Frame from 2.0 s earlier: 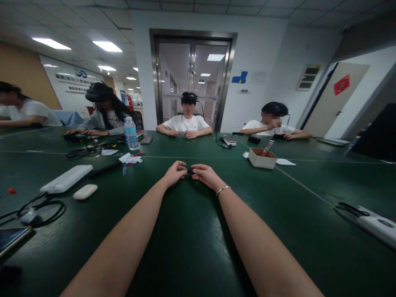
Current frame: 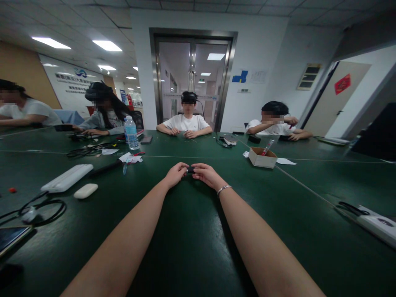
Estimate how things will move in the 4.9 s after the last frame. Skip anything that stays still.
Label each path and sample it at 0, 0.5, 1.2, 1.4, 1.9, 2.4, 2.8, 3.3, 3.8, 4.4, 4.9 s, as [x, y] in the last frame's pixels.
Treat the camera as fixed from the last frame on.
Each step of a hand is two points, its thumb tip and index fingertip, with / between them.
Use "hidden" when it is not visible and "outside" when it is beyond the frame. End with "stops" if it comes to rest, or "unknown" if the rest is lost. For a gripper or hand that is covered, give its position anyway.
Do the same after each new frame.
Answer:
left hand: [187, 168]/[189, 168] [187, 169]/[188, 166] [190, 171]/[188, 170] [190, 170]/[187, 169] [189, 169]/[186, 169] [189, 169]/[186, 170] [189, 168]/[186, 169] [188, 168]/[186, 169] [188, 168]/[185, 169] [189, 168]/[186, 171] [187, 166]/[185, 176]
right hand: [194, 171]/[193, 166] [194, 171]/[193, 166] [193, 168]/[193, 167] [193, 170]/[195, 162] [192, 170]/[194, 163] [192, 169]/[193, 165] [192, 169]/[192, 167] [192, 169]/[191, 165] [193, 168]/[191, 165] [192, 173]/[191, 168] [191, 177]/[187, 172]

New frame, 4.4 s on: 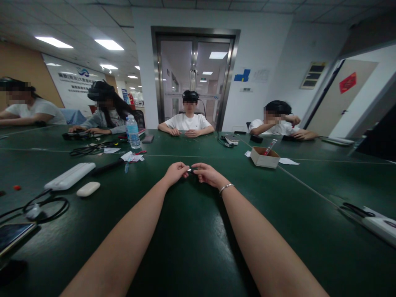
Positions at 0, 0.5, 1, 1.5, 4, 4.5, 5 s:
small black gadget with silver end: [15, 269] [15, 269] [15, 269] [15, 269] [151, 205] [184, 170] [186, 169]
left hand: [190, 167]/[187, 170] [188, 166]/[187, 175] [189, 170]/[191, 167] [195, 172]/[193, 171] [150, 205]/[153, 203] [188, 173]/[186, 171] [190, 168]/[186, 170]

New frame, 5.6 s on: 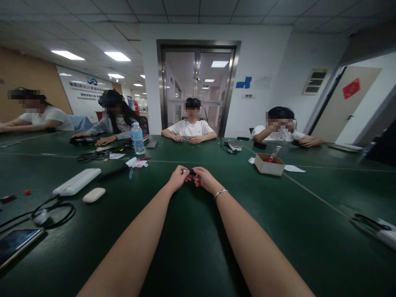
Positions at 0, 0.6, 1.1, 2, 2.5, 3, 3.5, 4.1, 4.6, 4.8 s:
left hand: [190, 171]/[188, 170] [189, 172]/[189, 171] [190, 172]/[189, 172] [191, 170]/[189, 175] [190, 169]/[189, 175] [190, 169]/[189, 175] [190, 168]/[188, 177] [190, 169]/[188, 179] [191, 170]/[189, 176] [191, 171]/[190, 174]

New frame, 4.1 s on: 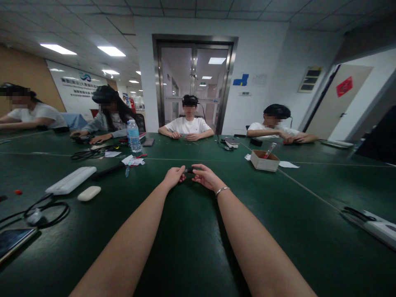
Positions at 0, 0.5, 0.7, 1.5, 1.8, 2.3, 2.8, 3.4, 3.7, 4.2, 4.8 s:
left hand: [186, 166]/[185, 176] [187, 167]/[186, 173] [187, 168]/[187, 171] [188, 169]/[187, 176] [188, 168]/[186, 177] [190, 172]/[190, 168] stops

